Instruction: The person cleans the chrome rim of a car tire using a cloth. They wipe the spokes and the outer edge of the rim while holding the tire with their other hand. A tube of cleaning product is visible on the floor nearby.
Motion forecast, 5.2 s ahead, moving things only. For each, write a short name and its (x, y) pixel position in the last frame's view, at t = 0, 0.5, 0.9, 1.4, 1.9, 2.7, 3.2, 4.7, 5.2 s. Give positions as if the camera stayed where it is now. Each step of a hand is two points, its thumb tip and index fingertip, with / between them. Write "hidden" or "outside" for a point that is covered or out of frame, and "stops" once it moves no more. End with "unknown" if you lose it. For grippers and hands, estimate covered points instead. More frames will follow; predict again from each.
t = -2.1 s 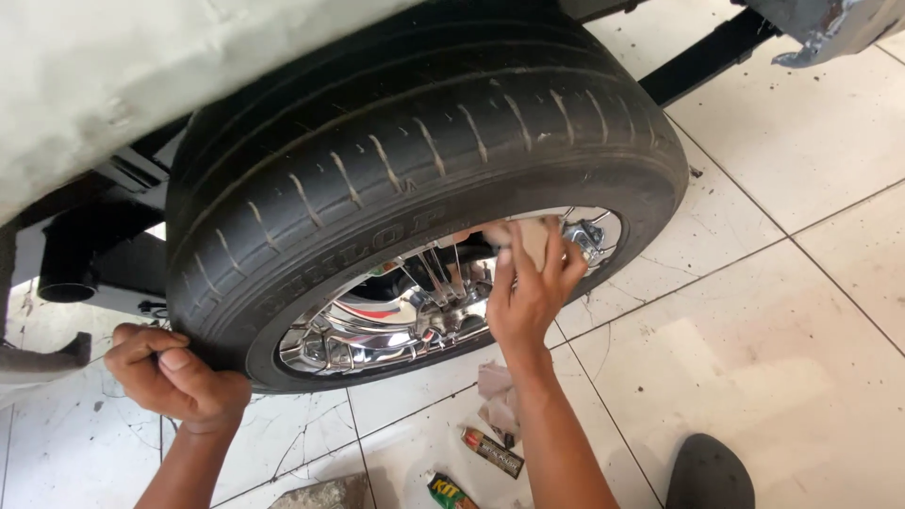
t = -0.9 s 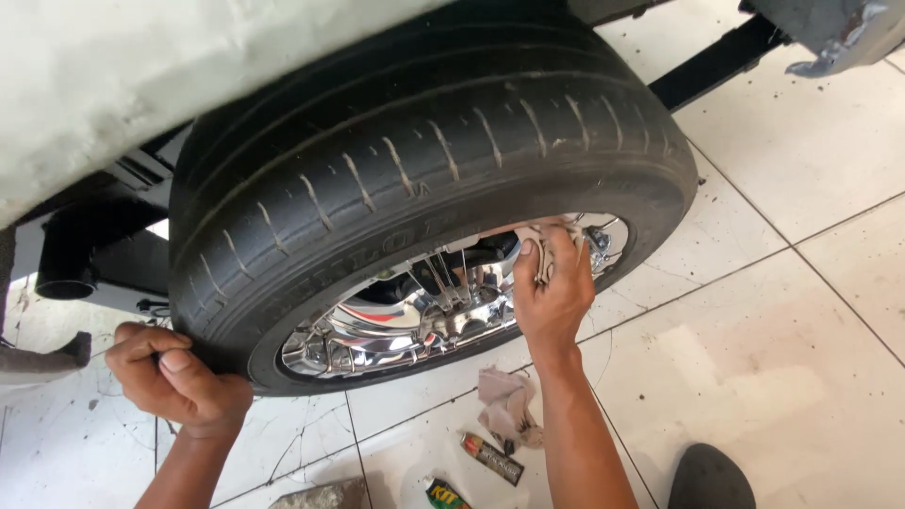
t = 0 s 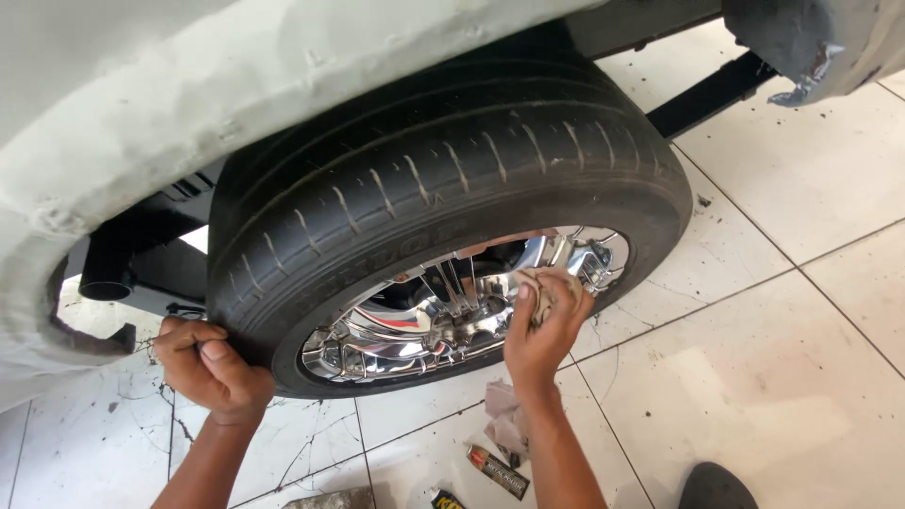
tan cleaning cloth: (539, 294) (554, 271) (568, 257) (561, 254) (565, 258) (547, 302) (531, 310) (531, 315) (562, 283)
left hand: (213, 338)/(207, 335) (214, 338)/(209, 335) (202, 340)/(202, 333) (195, 338)/(199, 333) (192, 343)/(198, 334) (205, 348)/(204, 342) (202, 346)/(200, 345) unknown
right hand: (523, 288)/(540, 272) (513, 287)/(543, 258) (529, 263)/(562, 235) (536, 258)/(555, 230) (535, 263)/(542, 255) (535, 300)/(525, 301) (514, 320)/(518, 305) (546, 335)/(545, 306) (553, 301)/(554, 289)

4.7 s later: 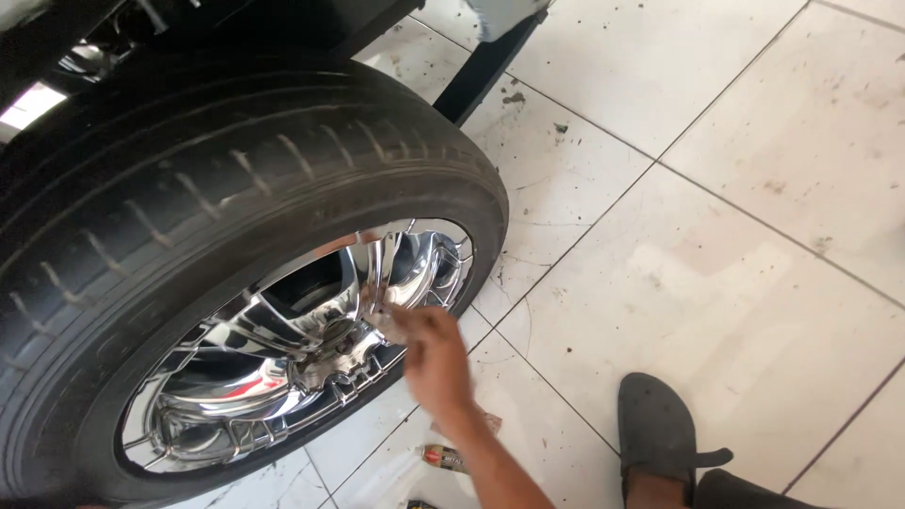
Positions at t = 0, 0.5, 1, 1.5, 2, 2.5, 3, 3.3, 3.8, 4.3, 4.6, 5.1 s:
tan cleaning cloth: (387, 325) (399, 283) (403, 303) (405, 299) (397, 283) (480, 339) (529, 335) stops
green KIT polish tube: (420, 505) (420, 505) (420, 505) (420, 505) (420, 505) (420, 505) (420, 505) (420, 505) (435, 453) (455, 381) (439, 290) (425, 294)
right hand: (412, 337)/(399, 310) (397, 304)/(394, 292) (400, 296)/(395, 289) (407, 300)/(405, 292) (413, 313)/(400, 299) (475, 342)/(477, 337) (431, 456)/(441, 445) (417, 468)/(412, 454) (426, 489)/(428, 478) (439, 376)/(438, 370) (438, 294)/(437, 284) (438, 296)/(428, 291)

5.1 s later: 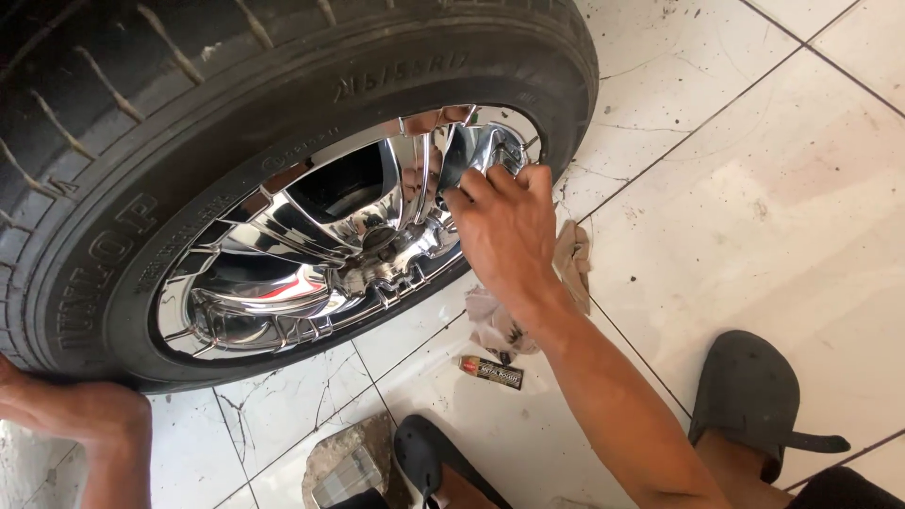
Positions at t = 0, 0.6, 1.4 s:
green KIT polish tube: (451, 199) (447, 201) (558, 319)
left hand: outside outside (10, 379)/(31, 327)
right hand: (464, 203)/(453, 196) (460, 208)/(449, 197) (530, 302)/(532, 288)

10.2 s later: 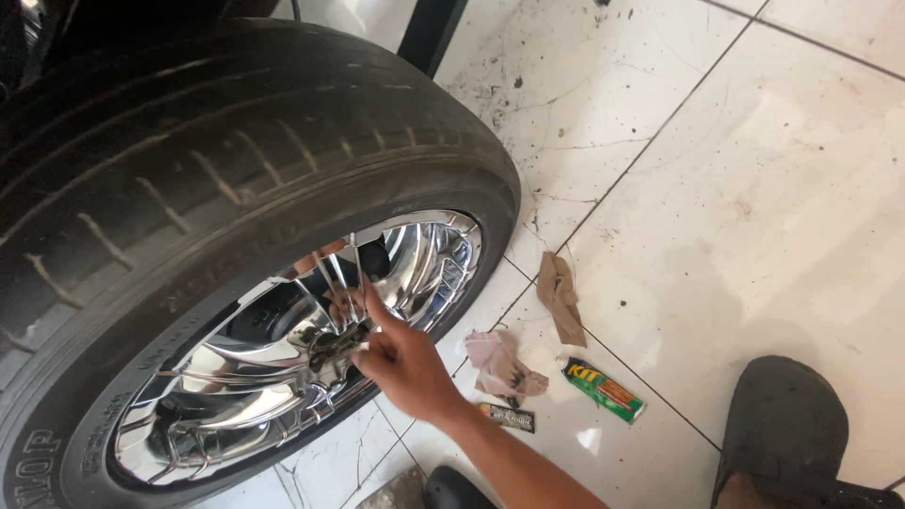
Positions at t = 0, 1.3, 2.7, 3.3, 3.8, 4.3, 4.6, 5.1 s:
right hand: (359, 362)/(368, 278) (359, 372)/(371, 288) (464, 259)/(439, 227) (454, 265)/(428, 228) (454, 258)/(423, 235) (454, 254)/(425, 234) (453, 255)/(427, 237) (453, 262)/(425, 238)

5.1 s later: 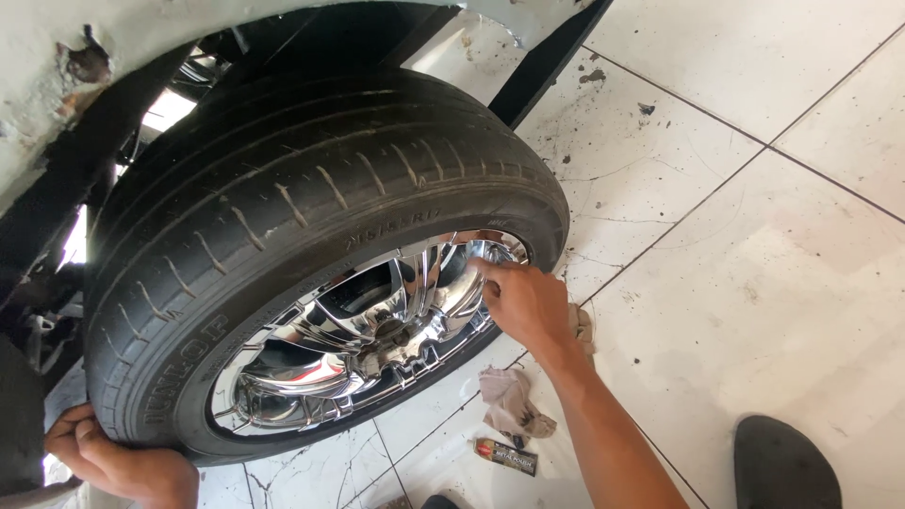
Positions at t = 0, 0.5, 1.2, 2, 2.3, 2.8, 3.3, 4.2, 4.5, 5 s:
right hand: (490, 288)/(470, 265) (499, 296)/(486, 241) (484, 315)/(462, 272) (441, 356)/(444, 291) (400, 372)/(440, 301) (442, 378)/(451, 310) (438, 368)/(450, 296) (467, 362)/(448, 295) (493, 326)/(469, 267) (404, 371)/(424, 296)

